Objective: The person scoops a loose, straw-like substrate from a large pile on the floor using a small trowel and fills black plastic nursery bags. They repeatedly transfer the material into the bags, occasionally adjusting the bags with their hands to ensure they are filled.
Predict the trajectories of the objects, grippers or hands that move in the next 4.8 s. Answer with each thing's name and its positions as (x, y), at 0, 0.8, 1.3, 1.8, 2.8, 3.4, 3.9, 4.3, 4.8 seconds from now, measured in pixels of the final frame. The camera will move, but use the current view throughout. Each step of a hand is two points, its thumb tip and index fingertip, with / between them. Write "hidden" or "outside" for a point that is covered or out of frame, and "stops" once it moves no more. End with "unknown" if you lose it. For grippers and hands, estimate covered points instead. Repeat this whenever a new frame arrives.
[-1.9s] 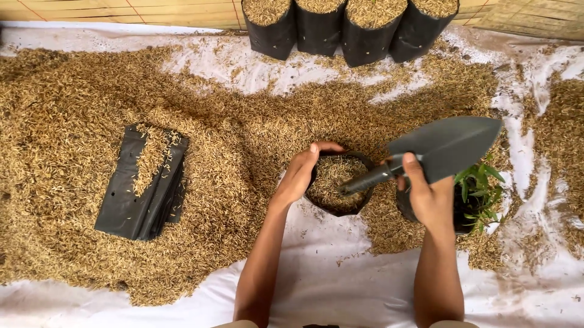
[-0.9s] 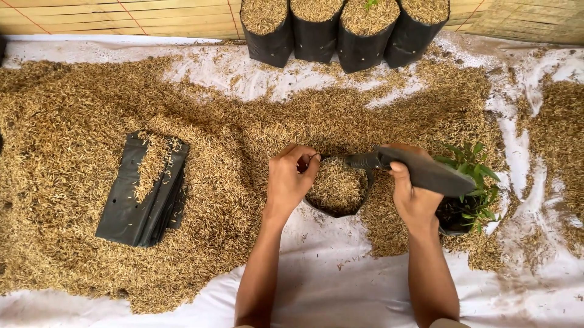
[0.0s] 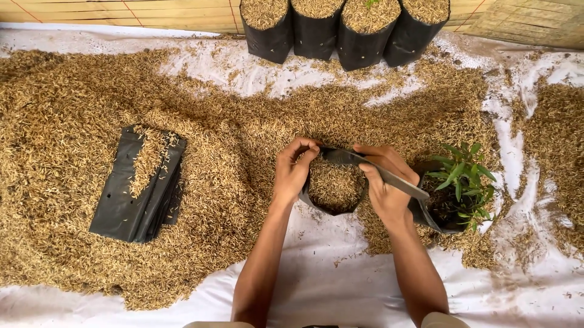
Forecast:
dark garden trowel: (379, 173) (371, 197) (363, 214) (383, 214) (400, 181) (408, 171) (416, 179) (395, 166) (388, 176)
left hand: (315, 149)/(320, 149) (318, 151)/(323, 150) (314, 148)/(319, 147) (316, 148)/(319, 149) (318, 152)/(315, 149) (333, 156)/(340, 150) (327, 151)/(338, 148) (319, 156)/(317, 142) (314, 158)/(314, 153)
right hand: (360, 162)/(358, 164) (342, 186)/(341, 187) (349, 205)/(348, 208) (370, 211)/(370, 216) (383, 176)/(377, 185) (393, 166)/(393, 155) (400, 163)/(391, 155) (378, 154)/(374, 150) (368, 163)/(360, 161)

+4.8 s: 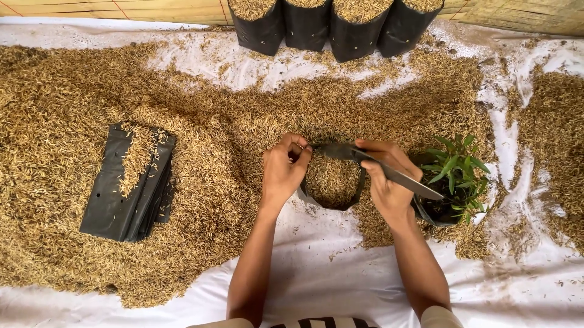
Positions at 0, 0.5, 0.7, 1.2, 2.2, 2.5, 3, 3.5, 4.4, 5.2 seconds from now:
dark garden trowel: (383, 169) (387, 166) (404, 171) (379, 194) (365, 191) (356, 189) (399, 188) (393, 174) (404, 165) (371, 192)
left hand: (308, 152)/(308, 147) (306, 150)/(307, 147) (307, 148)/(308, 147) (312, 147)/(308, 149) (314, 146)/(314, 152) (312, 145)/(314, 151) (312, 147)/(312, 152) (313, 147)/(314, 151) (314, 145)/(317, 153) (313, 141)/(317, 150)
right hand: (362, 156)/(354, 155) (368, 158)/(360, 156) (385, 166)/(373, 159) (356, 183)/(359, 194) (348, 180)/(346, 186) (337, 176)/(337, 184) (375, 174)/(364, 176) (370, 164)/(364, 164) (388, 148)/(387, 137) (346, 176)/(337, 179)

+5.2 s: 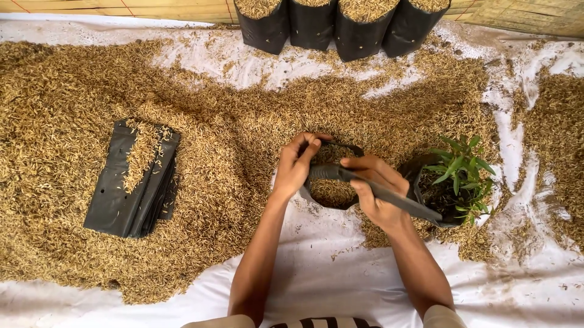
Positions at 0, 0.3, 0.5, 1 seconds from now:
dark garden trowel: (379, 192) (373, 212) (369, 213) (394, 211)
right hand: (354, 176)/(345, 178) (348, 197)/(346, 199) (352, 196)/(353, 205) (386, 208)/(378, 210)

